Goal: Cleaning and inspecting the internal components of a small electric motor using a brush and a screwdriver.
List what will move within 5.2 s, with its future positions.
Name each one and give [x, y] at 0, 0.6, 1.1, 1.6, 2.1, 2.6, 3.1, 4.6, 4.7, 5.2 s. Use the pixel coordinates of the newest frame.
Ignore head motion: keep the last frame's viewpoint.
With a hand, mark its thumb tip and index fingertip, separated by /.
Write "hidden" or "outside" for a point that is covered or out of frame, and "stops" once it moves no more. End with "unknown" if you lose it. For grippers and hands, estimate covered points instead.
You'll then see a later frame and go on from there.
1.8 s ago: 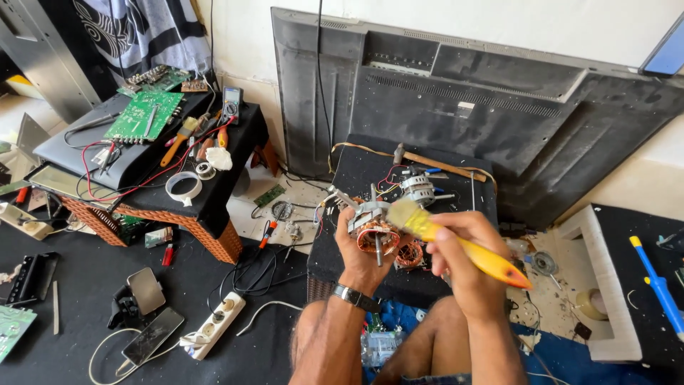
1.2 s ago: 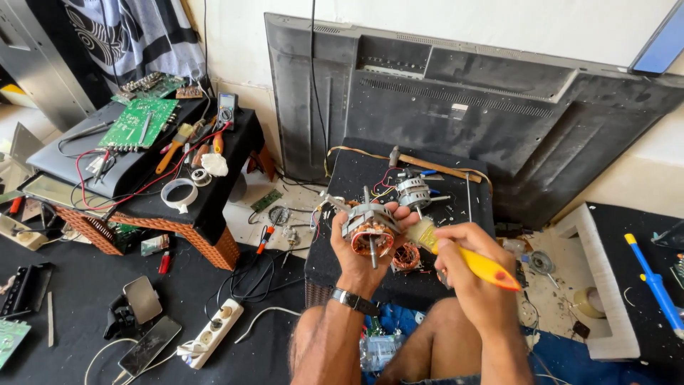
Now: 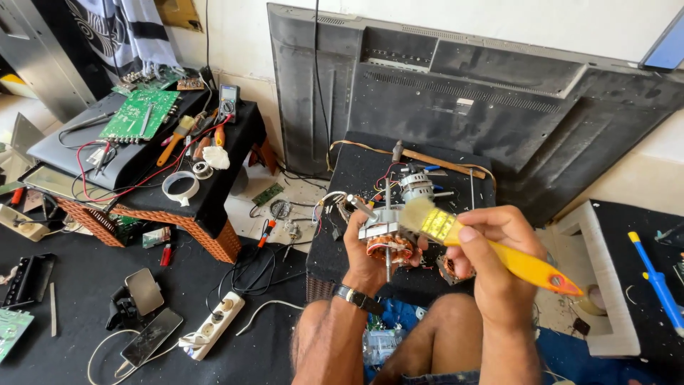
small electric motor with copper windings: [388, 232] [386, 239] [388, 236] [359, 222] [366, 212] [373, 212] [371, 211] stops
yellow-handled paintbrush: [486, 248] [470, 250] [460, 262] [466, 243] [427, 235] stops
silver motor end cap: hidden hidden hidden [400, 223] [400, 223] hidden hidden [385, 257] [387, 261] [443, 238]
left hand: [363, 209]/[414, 212] [368, 211]/[425, 213] [367, 210]/[415, 209] [333, 204]/[373, 195] [334, 202]/[366, 194] [340, 202]/[374, 195] stops
right hand: [464, 235]/[462, 224] [448, 240]/[442, 232] [441, 250]/[443, 237] [455, 236]/[459, 232] [451, 254]/[445, 231] [398, 237]/[402, 230] [409, 217]/[407, 217] [386, 288]/[389, 226] [384, 290]/[388, 229] [474, 237]/[425, 220]

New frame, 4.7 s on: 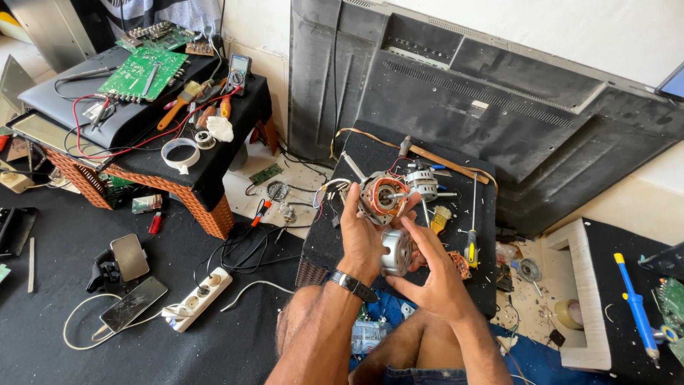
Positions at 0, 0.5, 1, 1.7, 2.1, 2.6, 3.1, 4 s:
small electric motor with copper windings: [383, 198] [383, 198] [386, 199] [389, 198] [393, 200] [390, 201] [395, 202] [402, 206]
silver motor end cap: [395, 251] [457, 234] [457, 231] [420, 206] [423, 208] [418, 208] stops
left hand: [353, 186]/[393, 182] [354, 187]/[391, 181] [356, 188]/[392, 181] [363, 189]/[390, 184] [369, 188]/[391, 185] [371, 188]/[393, 188] [385, 191]/[398, 190] [394, 197]/[403, 190]
right hand: [390, 280]/[401, 219] [492, 237]/[442, 215] [487, 237]/[446, 213] [394, 224]/[440, 180] [397, 225]/[445, 179] [393, 224]/[434, 179] [388, 227]/[426, 182] [392, 234]/[431, 188]

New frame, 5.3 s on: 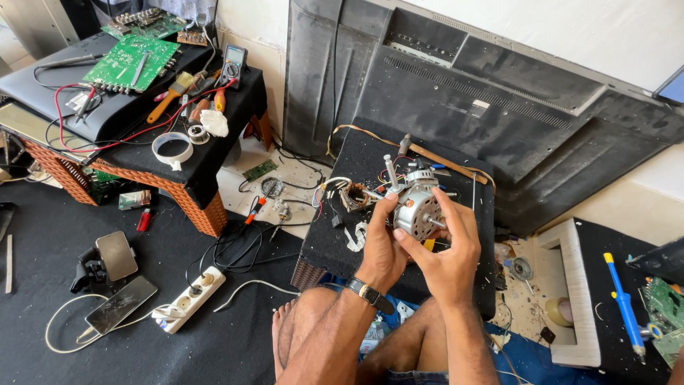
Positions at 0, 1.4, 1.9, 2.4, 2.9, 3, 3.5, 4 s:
small electric motor with copper windings: [404, 206] [407, 211] [406, 210] [415, 221] [425, 226] [427, 224] [439, 222] [437, 217]
silver motor end cap: [419, 214] [422, 218] [413, 223] [418, 238] [423, 242] [426, 239] [442, 228] [438, 223]
left hand: [395, 195]/[408, 194] [395, 197]/[409, 194] [384, 201]/[410, 196] [393, 207]/[436, 203] [404, 205]/[431, 211] [410, 198]/[424, 209] [446, 225]/[425, 216] [439, 216]/[423, 210]
right hand: [394, 232]/[436, 191] [390, 230]/[439, 194] [412, 251]/[438, 205] [416, 258]/[454, 205] [418, 266]/[441, 215] [421, 260]/[441, 220] [436, 243]/[445, 226] [445, 244]/[453, 215]

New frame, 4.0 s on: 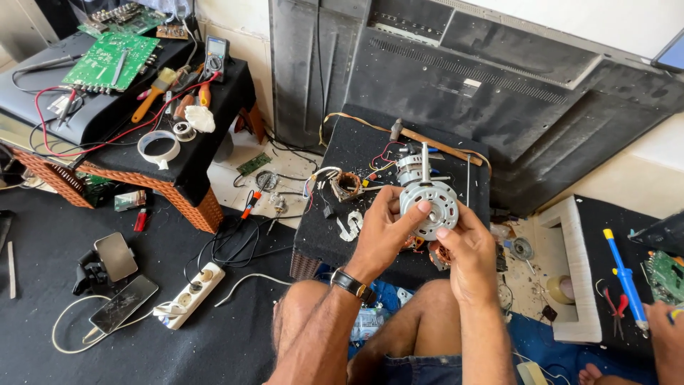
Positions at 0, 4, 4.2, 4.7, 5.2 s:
small electric motor with copper windings: [427, 204] [367, 179] [373, 183] [381, 187] [377, 189]
silver motor end cap: [429, 211] [370, 177] [375, 184] [391, 199] [405, 211]
left hand: [428, 204]/[414, 198] [358, 182]/[359, 166] [346, 180]/[366, 171] [358, 174]/[377, 166] [349, 176]/[371, 170]
right hand: [436, 232]/[445, 201] [395, 285]/[388, 282] [377, 232]/[416, 176] [366, 221]/[396, 166] [379, 235]/[411, 175]

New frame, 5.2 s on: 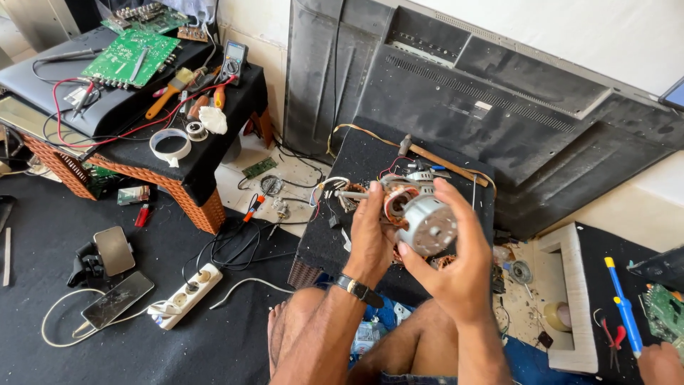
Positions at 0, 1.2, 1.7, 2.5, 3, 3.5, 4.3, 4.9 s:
small electric motor with copper windings: [398, 202] [394, 204] [389, 204] [380, 205] [375, 205] stops
silver motor end cap: [430, 226] [506, 245] [498, 242] [490, 241] [487, 242] [488, 243] [491, 243] [495, 245]
left hand: [372, 187]/[392, 183] [379, 186]/[399, 188] [375, 185]/[397, 191] [366, 185]/[383, 195] [362, 185]/[382, 194] [358, 187]/[378, 196] stops
right hand: [402, 247]/[439, 191] [523, 241]/[509, 242] [504, 244]/[509, 241] [489, 248]/[501, 242] [489, 249]/[502, 242] [490, 251]/[502, 244] [489, 251]/[502, 244] [481, 245]/[487, 239]

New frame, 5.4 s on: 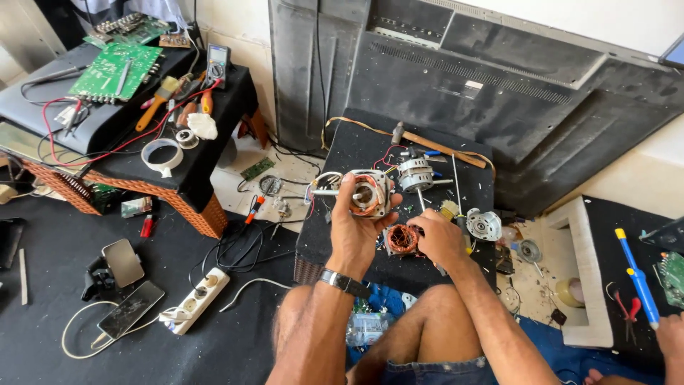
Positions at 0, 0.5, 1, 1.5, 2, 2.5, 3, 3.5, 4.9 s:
small electric motor with copper windings: [367, 195] [377, 198] [373, 195] [379, 199] [381, 200] [382, 198] [386, 202] [390, 200] [378, 197]
red-handled screwdriver: hidden [412, 222] [472, 211] [444, 212] [434, 208] [416, 202] [424, 215] [433, 222] [465, 235]
left hand: [345, 175]/[374, 180] [364, 179]/[378, 186] [366, 186]/[376, 178] [372, 188]/[377, 181] [375, 191]/[379, 183] [386, 200]/[380, 186] [399, 210]/[384, 192] [403, 208]/[385, 187] [382, 195]/[376, 180]
right hand: [418, 235]/[409, 227] [413, 226]/[408, 219] [468, 218]/[503, 193] [440, 219]/[464, 204] [425, 213]/[437, 200] [416, 221]/[432, 202] [424, 226]/[429, 227] [444, 241]/[460, 227] [476, 251]/[491, 239]

